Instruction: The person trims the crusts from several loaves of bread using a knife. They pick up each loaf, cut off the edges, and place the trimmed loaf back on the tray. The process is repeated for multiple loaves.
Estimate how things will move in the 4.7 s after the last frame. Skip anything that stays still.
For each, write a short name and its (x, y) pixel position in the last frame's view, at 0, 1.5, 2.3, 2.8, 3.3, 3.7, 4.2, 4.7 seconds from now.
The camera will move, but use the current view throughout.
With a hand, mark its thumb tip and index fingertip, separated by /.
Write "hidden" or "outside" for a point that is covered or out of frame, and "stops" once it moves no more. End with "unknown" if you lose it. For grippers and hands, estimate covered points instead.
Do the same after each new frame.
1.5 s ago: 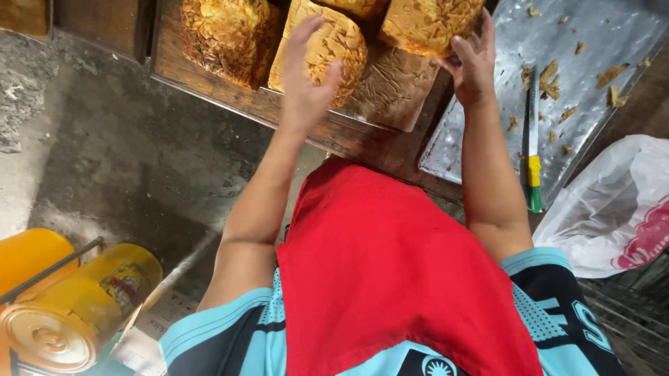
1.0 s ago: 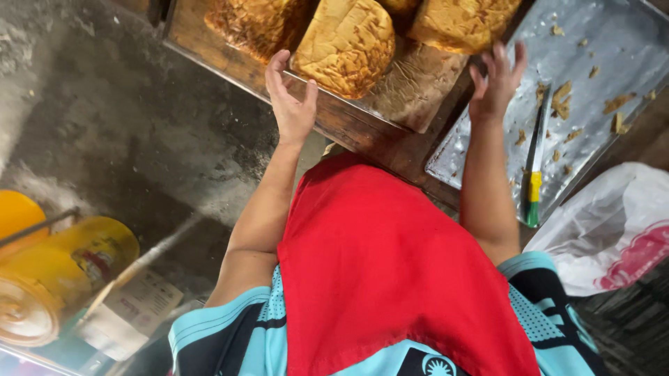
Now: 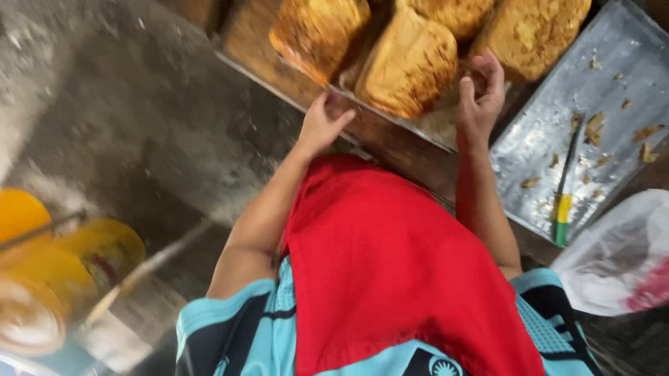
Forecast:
golden bread loaf: (318, 33) (296, 66) (506, 154) (530, 169) (516, 149) (532, 165) stops
knife with yellow and green handle: (568, 183) (568, 183) (568, 183) (550, 175) (504, 233) (552, 185) (579, 182) (574, 184)
left hand: (351, 113)/(331, 90) (243, 88)/(258, 72) (469, 119)/(484, 128) (499, 165)/(523, 124) (473, 164)/(535, 95) (482, 180)/(556, 140) (516, 172)/(550, 119) (520, 146)/(528, 124)
right hand: (459, 76)/(476, 53) (326, 71)/(341, 48) (543, 180)/(550, 167) (538, 204)/(554, 201) (504, 252)/(514, 245) (543, 219)/(554, 214) (562, 216)/(578, 211) (580, 225)/(597, 216)

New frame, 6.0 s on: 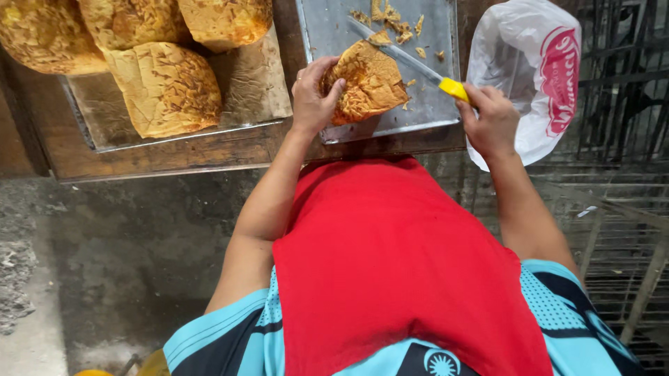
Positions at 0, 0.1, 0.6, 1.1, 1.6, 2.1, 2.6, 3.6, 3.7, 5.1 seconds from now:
golden bread loaf: (366, 81) (366, 81) (365, 80) (366, 81) (366, 78) (366, 84) (367, 72) (368, 65) (371, 66) (361, 76)
knife with yellow and green handle: (423, 70) (416, 64) (420, 51) (411, 67) (405, 57) (384, 25) (430, 8) (420, 82) (406, 71) (413, 50)
left hand: (342, 83)/(335, 61) (343, 84)/(336, 61) (341, 85)/(332, 60) (358, 126)/(343, 70) (357, 123)/(343, 72) (356, 128)/(347, 77) (361, 117)/(343, 64) (369, 96)/(342, 45) (370, 100)/(345, 51) (352, 131)/(312, 66)
right hand: (450, 97)/(458, 79) (445, 92)/(453, 77) (440, 82)/(445, 70) (446, 101)/(451, 86) (444, 91)/(449, 78) (383, 49)/(393, 33) (405, 26)/(418, 24) (444, 112)/(454, 96) (435, 107)/(445, 92) (413, 81)/(408, 78)

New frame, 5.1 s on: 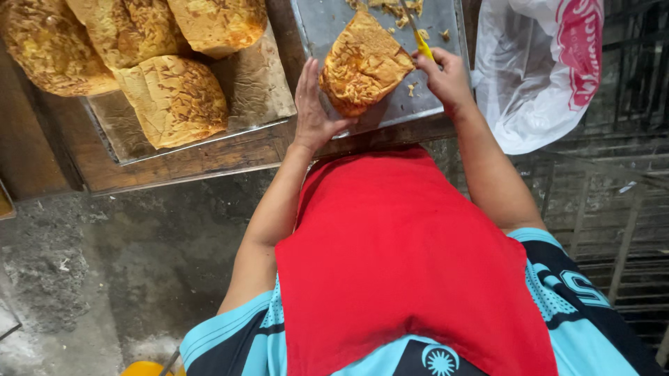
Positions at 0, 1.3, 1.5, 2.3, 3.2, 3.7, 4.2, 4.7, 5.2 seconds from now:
knife with yellow and green handle: (416, 31) (381, 48) (409, 53) (415, 60) (411, 57) (420, 52) (430, 43) outside (415, 14)
left hand: (359, 122)/(313, 61) (342, 48)/(322, 26) (340, 46)/(329, 24) (339, 46)/(332, 30) (337, 51)/(334, 34) (337, 53)/(338, 37) (337, 51)/(335, 35) (345, 69)/(340, 48) (368, 98)/(328, 33)
right hand: (420, 63)/(415, 61) (416, 71)/(426, 57) (436, 77)/(446, 62) (442, 84)/(454, 66) (433, 79)/(444, 65) (443, 76)/(453, 62) (439, 62)/(441, 57) (393, 17)/(399, 20) (419, 38)/(431, 35)

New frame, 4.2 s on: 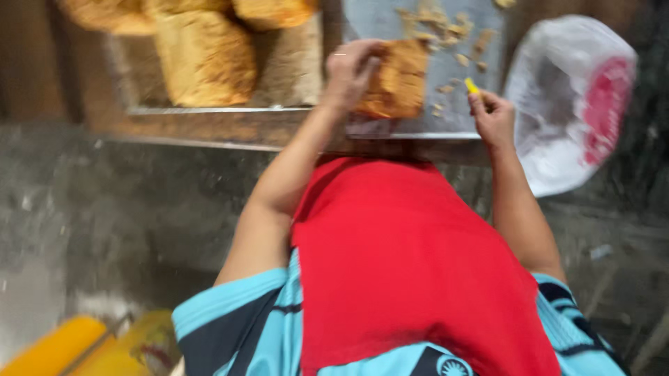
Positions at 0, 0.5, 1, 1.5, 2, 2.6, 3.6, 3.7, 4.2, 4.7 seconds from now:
golden bread loaf: (394, 79) (398, 90) (401, 67) (400, 59) (404, 58) (404, 60) (385, 79) (371, 89) (374, 105) (376, 105)
knife with yellow and green handle: (463, 73) (457, 26) (458, 42) (425, 73) (453, 83) (457, 99) (444, 74) (442, 74) (401, 93) (415, 112)
left hand: (378, 57)/(380, 41) (381, 76)/(382, 54) (394, 109)/(375, 37) (400, 80)/(369, 12) (396, 86)/(369, 20) (395, 89)/(366, 22) (364, 128)/(344, 47) (350, 138)/(321, 65) (354, 152)/(332, 94) (355, 150)/(334, 91)
right hand: (467, 93)/(470, 89) (438, 39)/(442, 43) (456, 65)/(467, 66) (455, 109)/(466, 103) (471, 117)/(482, 112) (473, 131)/(480, 125) (457, 114)/(465, 102) (456, 114)/(465, 101) (426, 114)/(429, 103) (450, 129)/(456, 118)

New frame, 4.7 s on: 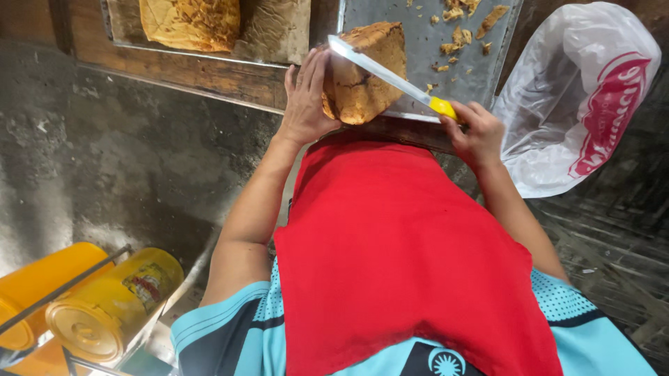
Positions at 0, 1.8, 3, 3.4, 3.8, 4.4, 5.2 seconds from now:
golden bread loaf: (364, 73) (145, 18) (138, 8) (138, 8) (138, 8) (138, 8) (155, 2)
golden bread loaf: (190, 21) (190, 21) (204, 1) (204, 1) (258, 5) (247, 3) (247, 3)
knife with yellow and green handle: (408, 89) hidden (461, 58) stops
left hand: (343, 121)/(324, 52) (162, 52)/(154, 46) (218, 35)/(176, 6) (225, 50)/(184, 12) (269, 54)/(240, 15) (211, 35)/(172, 1) (171, 26)/(162, 5)
right hand: (444, 114)/(452, 102) outside (285, 20)/(293, 4) (288, 34)/(294, 10) (335, 38)/(336, 14) (355, 19)/outside (223, 30)/(237, 4)

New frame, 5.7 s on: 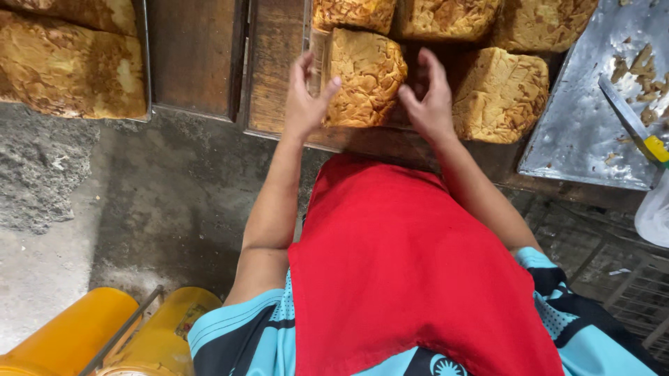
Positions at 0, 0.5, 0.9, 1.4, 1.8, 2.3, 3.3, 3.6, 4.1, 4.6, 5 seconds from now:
golden bread loaf: (353, 13) outside outside outside (619, 102) (551, 126) (571, 123) (576, 125) (576, 126) (575, 124) (565, 117)
knife with yellow and green handle: (638, 127) (638, 127) (638, 127) (638, 127) (638, 127) (638, 127) (614, 111) (604, 96) (614, 101) (623, 107) (622, 122)
left hand: (340, 79)/(309, 50) outside outside (292, 4)/outside (551, 131)/(572, 62) (514, 126)/(513, 100) (555, 101)/(550, 88) (560, 104)/(558, 93) (561, 103)/(562, 92) (558, 102)/(560, 92) (555, 92)/(555, 82)
right hand: (400, 87)/(419, 50) (363, 28)/outside (358, 5)/outside outside (614, 125)/outside (587, 150)/(604, 134) (645, 146)/(658, 130) (639, 132)/(652, 117) (644, 134)/(656, 119) (651, 143)/(659, 131) (640, 160)/(645, 151)

